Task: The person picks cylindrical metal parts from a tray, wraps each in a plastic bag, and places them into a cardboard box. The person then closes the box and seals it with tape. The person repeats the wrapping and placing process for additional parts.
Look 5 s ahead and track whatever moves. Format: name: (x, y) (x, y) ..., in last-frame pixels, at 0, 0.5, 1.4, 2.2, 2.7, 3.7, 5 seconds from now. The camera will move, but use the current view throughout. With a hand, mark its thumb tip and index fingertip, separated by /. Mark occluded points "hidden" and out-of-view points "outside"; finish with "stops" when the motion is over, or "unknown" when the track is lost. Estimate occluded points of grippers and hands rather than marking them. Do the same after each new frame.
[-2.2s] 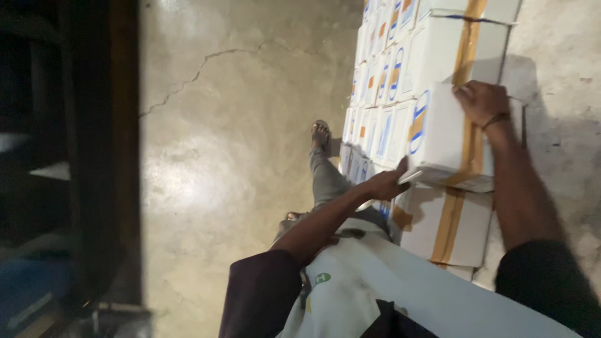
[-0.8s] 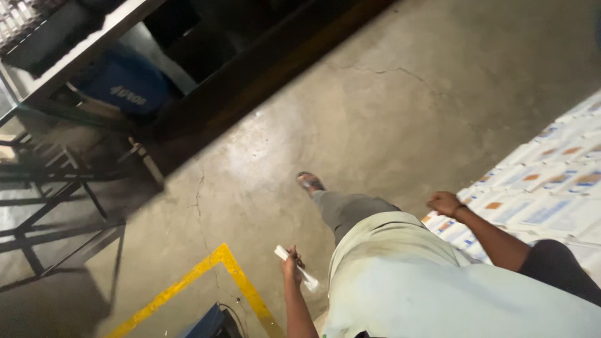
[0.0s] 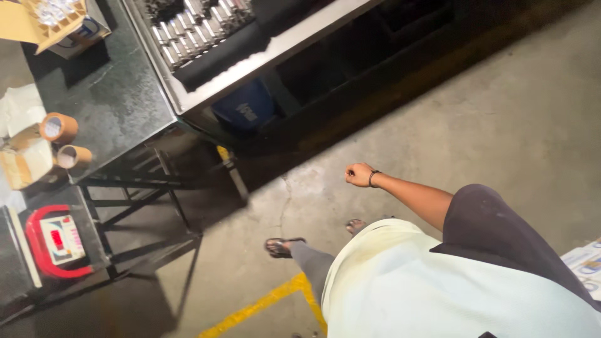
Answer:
open cardboard box with dividers and wrapped parts: (54, 19) (54, 19) (54, 19) (79, 20) (127, 78) (138, 98) (134, 91)
folded bundle of white plastic bags: (273, 316) (187, 310) (164, 234) (84, 168) (95, 120) (136, 131) (130, 132)
left hand: (304, 296)/(305, 299) (187, 285)/(187, 280) (171, 228)/(175, 229) (89, 157)/(93, 162) (102, 116)/(93, 114) (143, 132)/(139, 132) (138, 121)/(136, 124)
right hand: (339, 177)/(342, 175) (274, 186)/(280, 187) (90, 24)/(90, 22) (110, 56)/(114, 31) (170, 111)/(174, 93) (158, 97)/(164, 86) (162, 97)/(157, 83)

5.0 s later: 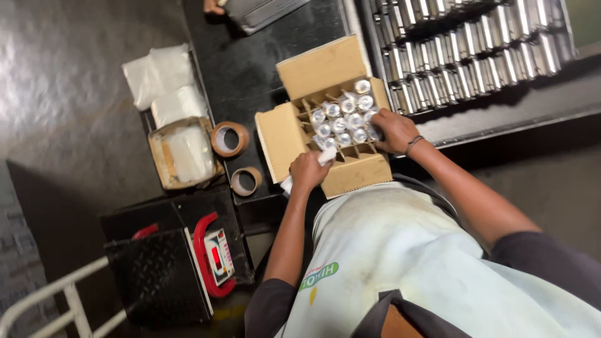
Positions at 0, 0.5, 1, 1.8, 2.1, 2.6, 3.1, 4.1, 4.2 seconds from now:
folded bundle of white plastic bags: (315, 166) (292, 110) (291, 108) (304, 106) (307, 108) (284, 101) (289, 112) (311, 161) (302, 172)
left hand: (328, 158)/(320, 156) (308, 95)/(298, 106) (306, 96)/(296, 105) (319, 94)/(311, 94) (317, 97)/(315, 95) (297, 96)/(292, 98) (307, 99)/(296, 104) (323, 154)/(319, 156) (315, 153)/(313, 154)
right hand: (374, 143)/(372, 124) (321, 113)/(323, 95) (319, 118)/(332, 104) (333, 114)/(340, 95) (329, 111)/(341, 89) (349, 84)/(365, 59) (338, 86)/(361, 61) (369, 129)/(378, 108) (368, 134)/(375, 108)

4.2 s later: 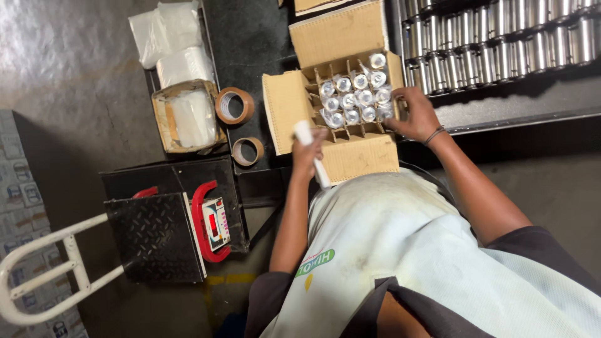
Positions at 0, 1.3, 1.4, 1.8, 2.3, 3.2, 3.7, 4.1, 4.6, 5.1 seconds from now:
folded bundle of white plastic bags: (311, 150) (351, 116) (344, 110) (354, 109) (327, 143) (324, 158) (347, 138) (353, 118) (356, 113) (362, 135)
shiny metal cylinder: hidden hidden hidden (435, 69) (382, 135) (339, 133) hidden hidden hidden hidden
shiny metal cylinder: hidden hidden hidden hidden hidden hidden hidden hidden (455, 86) (383, 119)
clear plastic bag: hidden (375, 104) (371, 105) (378, 91) (367, 132) (339, 133) hidden hidden hidden hidden
clear plastic bag: hidden hidden hidden hidden hidden hidden (376, 109) (380, 115) (380, 108) (371, 122)
left hand: (326, 131)/(324, 133) (370, 113)/(364, 109) (361, 112)/(352, 111) (369, 105)/(359, 103) (334, 123)/(337, 120) (332, 140)/(329, 132) (356, 110)/(357, 106) (372, 115)/(367, 112) (370, 106)/(363, 110) (374, 126)/(378, 125)
right hand: (384, 117)/(394, 90) (408, 100)/(418, 71) (444, 59)/(474, 37) (453, 70)/(445, 83) (387, 141)/(383, 127) (337, 134)/(344, 126) (384, 101)/(382, 107) (442, 101)/(449, 73) (474, 86)/(462, 95) (395, 119)/(381, 108)

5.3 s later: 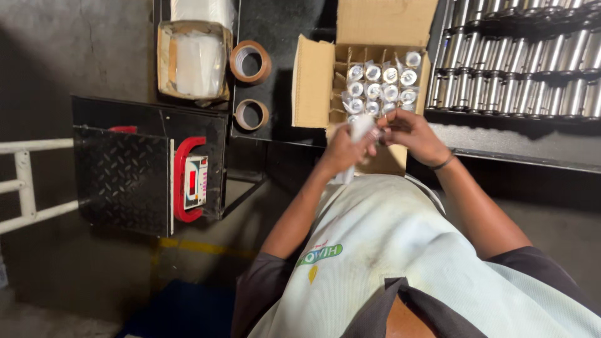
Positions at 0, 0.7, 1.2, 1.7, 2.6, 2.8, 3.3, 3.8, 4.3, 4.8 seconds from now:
folded bundle of white plastic bags: (355, 141) (312, 147) (352, 135) (353, 115) (340, 116) (343, 107) (320, 137) (322, 138) (357, 124) (317, 130)
shiny metal cylinder: (381, 134) (344, 120) hidden hidden hidden hidden hidden hidden hidden hidden
shiny metal cylinder: hidden hidden hidden hidden hidden (424, 79) (357, 122) (339, 110) stops
clear plastic bag: (372, 131) (335, 123) hidden hidden hidden hidden hidden hidden hidden hidden
clear plastic bag: hidden hidden (373, 110) (383, 109) (372, 109) (373, 100) (351, 118) (339, 110) stops
clear plastic bag: hidden hidden hidden hidden hidden hidden hidden hidden (365, 136) (346, 128)
left hand: (376, 131)/(377, 138) (308, 120)/(311, 124) (351, 112)/(356, 106) (369, 118)/(363, 113) (355, 112)/(347, 115) (356, 102)/(350, 103) (320, 105)/(324, 112) (324, 118)/(330, 112) (369, 114)/(363, 108) (329, 133)/(322, 136)
right hand: (385, 133)/(379, 121) (350, 127)/(339, 110) (387, 100)/(384, 102) (419, 122)/(433, 94) unknown

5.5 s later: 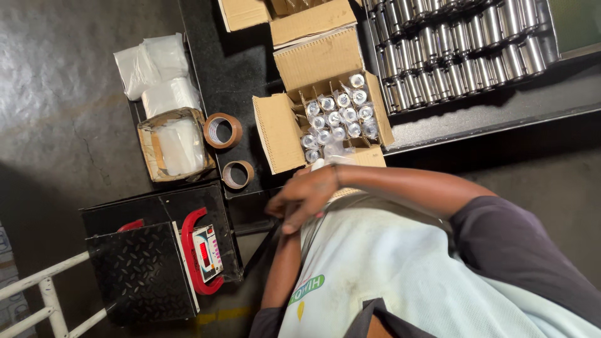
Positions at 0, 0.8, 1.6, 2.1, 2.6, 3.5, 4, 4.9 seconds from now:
folded bundle of white plastic bags: (317, 165) (318, 177) (321, 175) (335, 173) (316, 158) (314, 176) (312, 162) (318, 140)
shiny metal cylinder: hidden hidden hidden hidden (461, 33) (310, 127) stops
clear plastic bag: (336, 153) (338, 163) (342, 166) (355, 168) (337, 133) (309, 128) stops
clear plastic bag: hidden hidden hidden hidden hidden hidden (324, 142) (344, 126)
left hand: (321, 183)/(323, 175) (330, 177)/(324, 179) (333, 175)/(329, 178) (346, 174)/(341, 174) (330, 151)/(330, 154) (300, 149)/(307, 158) (307, 144)/(308, 136) (330, 134)/(324, 139)
right hand: (293, 229)/(276, 210) (380, 176)/(389, 173) (370, 168)/(390, 162) (357, 99)/(362, 101) (429, 55)/(453, 44) (315, 134)/(313, 124) (317, 133)/(320, 126) (403, 65)/(419, 70)

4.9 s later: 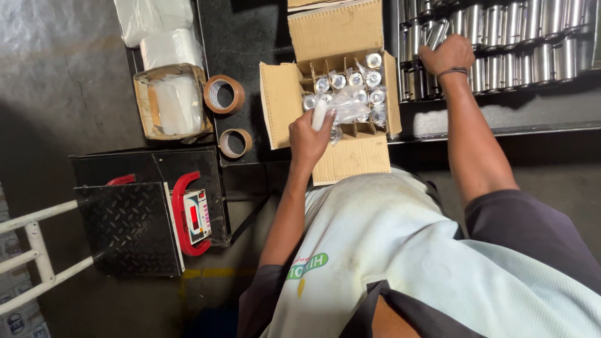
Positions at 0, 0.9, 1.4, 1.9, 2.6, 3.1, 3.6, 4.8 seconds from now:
folded bundle of white plastic bags: (319, 116) (310, 155) (301, 144) (332, 137) (312, 124) (298, 157) (293, 162) (310, 131)
shiny metal cylinder: (436, 36) (308, 84) stops
shiny metal cylinder: hidden hidden hidden hidden (360, 114) (325, 95) (292, 76) (299, 71)
clear plastic bag: (348, 105) (308, 86) stops
clear plastic bag: hidden hidden hidden (347, 144) (334, 107) (319, 93) (292, 76) (299, 71)
left hand: (332, 112)/(325, 116) (306, 125)/(306, 129) (301, 124)/(303, 116) (348, 120)/(336, 119) (327, 115)/(327, 117) (288, 129)/(294, 136) (289, 136)/(289, 139) (327, 118)/(326, 116)
right hand: (421, 48)/(437, 55) (305, 95)/(303, 84) (306, 109)/(307, 99) (349, 133)/(344, 107) (375, 108)/(366, 114) (325, 112)/(329, 92) (282, 77)/(302, 62) (350, 118)/(353, 111)

